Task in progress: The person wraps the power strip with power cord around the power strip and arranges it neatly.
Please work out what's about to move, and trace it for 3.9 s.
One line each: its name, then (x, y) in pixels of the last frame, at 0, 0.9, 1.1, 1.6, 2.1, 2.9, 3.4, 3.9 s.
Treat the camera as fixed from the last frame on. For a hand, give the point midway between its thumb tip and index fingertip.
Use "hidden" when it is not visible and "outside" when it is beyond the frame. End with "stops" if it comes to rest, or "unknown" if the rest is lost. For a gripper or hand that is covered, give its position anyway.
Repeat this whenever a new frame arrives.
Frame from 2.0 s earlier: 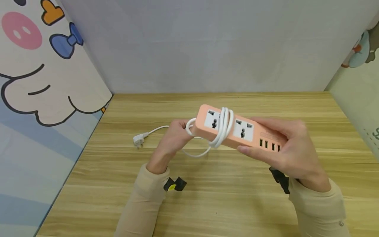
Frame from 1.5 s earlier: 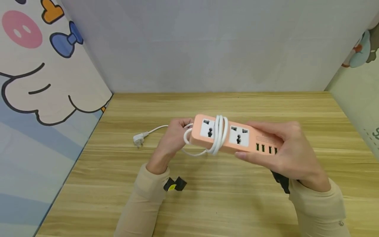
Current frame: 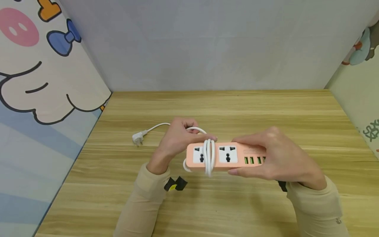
pink power strip with white cord: (227, 155) (225, 166) (223, 168) (221, 166) (222, 158) (224, 153) (225, 150) (226, 146)
left hand: (199, 137) (202, 142) (199, 139) (199, 140) (204, 141) (205, 141) (205, 140) (207, 136)
right hand: (224, 158) (223, 168) (222, 172) (222, 170) (222, 163) (224, 158) (225, 155) (227, 154)

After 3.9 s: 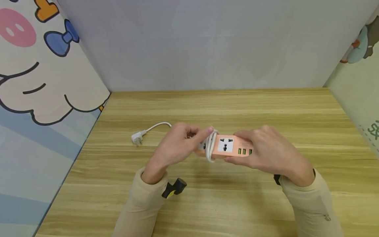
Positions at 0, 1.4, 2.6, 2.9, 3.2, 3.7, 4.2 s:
pink power strip with white cord: (225, 146) (224, 135) (234, 110) (237, 109) stops
left hand: (207, 136) (204, 137) (206, 135) (206, 134) (205, 136) (201, 136) (198, 134)
right hand: (226, 153) (223, 141) (232, 118) (235, 117) stops

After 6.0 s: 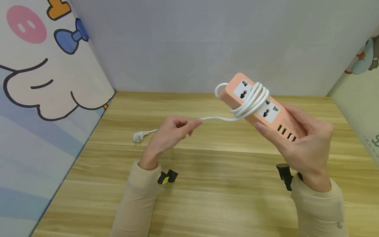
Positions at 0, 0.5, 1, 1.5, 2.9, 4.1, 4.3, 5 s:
pink power strip with white cord: (264, 110) (265, 110) (256, 114) (248, 127) (234, 154) (226, 160) (226, 160) (224, 157)
left hand: (192, 128) (187, 128) (184, 124) (187, 124) (189, 128) (193, 132) stops
right hand: (259, 116) (261, 117) (253, 122) (246, 133) (231, 157) (230, 167) (229, 166) (225, 164)

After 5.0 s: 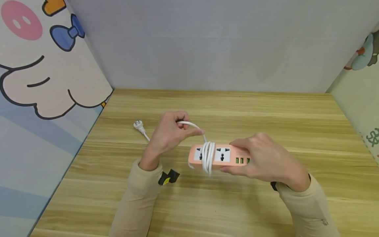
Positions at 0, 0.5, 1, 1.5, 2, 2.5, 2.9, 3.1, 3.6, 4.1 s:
pink power strip with white cord: (222, 155) (223, 151) (225, 146) (227, 137) (226, 128) (227, 122) (230, 117) (233, 115) (237, 113) (246, 108)
left hand: (192, 132) (195, 133) (191, 126) (204, 126) (199, 129) (203, 129) (211, 135) (215, 138) (224, 139) (234, 144)
right hand: (223, 163) (223, 158) (225, 154) (228, 146) (223, 133) (225, 129) (230, 127) (232, 124) (234, 120) (243, 115)

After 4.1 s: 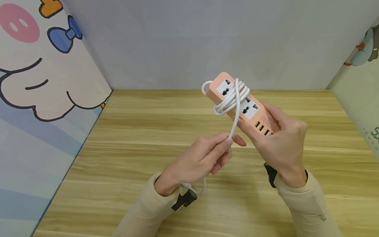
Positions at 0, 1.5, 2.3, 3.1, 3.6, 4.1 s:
pink power strip with white cord: (244, 107) (241, 119) (238, 124) (235, 136) (230, 149) (227, 161)
left hand: (232, 143) (215, 143) (216, 131) (206, 133) (203, 144) (198, 152)
right hand: (241, 114) (237, 124) (235, 130) (230, 139) (228, 152) (225, 161)

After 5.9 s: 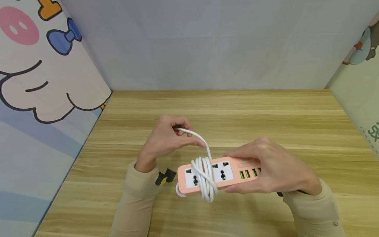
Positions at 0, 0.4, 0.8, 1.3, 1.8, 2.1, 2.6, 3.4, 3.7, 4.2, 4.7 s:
pink power strip with white cord: (221, 173) (221, 168) (220, 161) (222, 154) (227, 149) (230, 145) (233, 136) (239, 125) (240, 125) (246, 126) (240, 129)
left hand: (194, 141) (191, 140) (191, 139) (195, 136) (195, 138) (198, 142) (202, 145) (204, 148) (202, 150) (198, 154) (197, 155)
right hand: (219, 176) (219, 172) (222, 167) (222, 160) (226, 155) (228, 151) (231, 143) (235, 131) (236, 130) (242, 129) (236, 133)

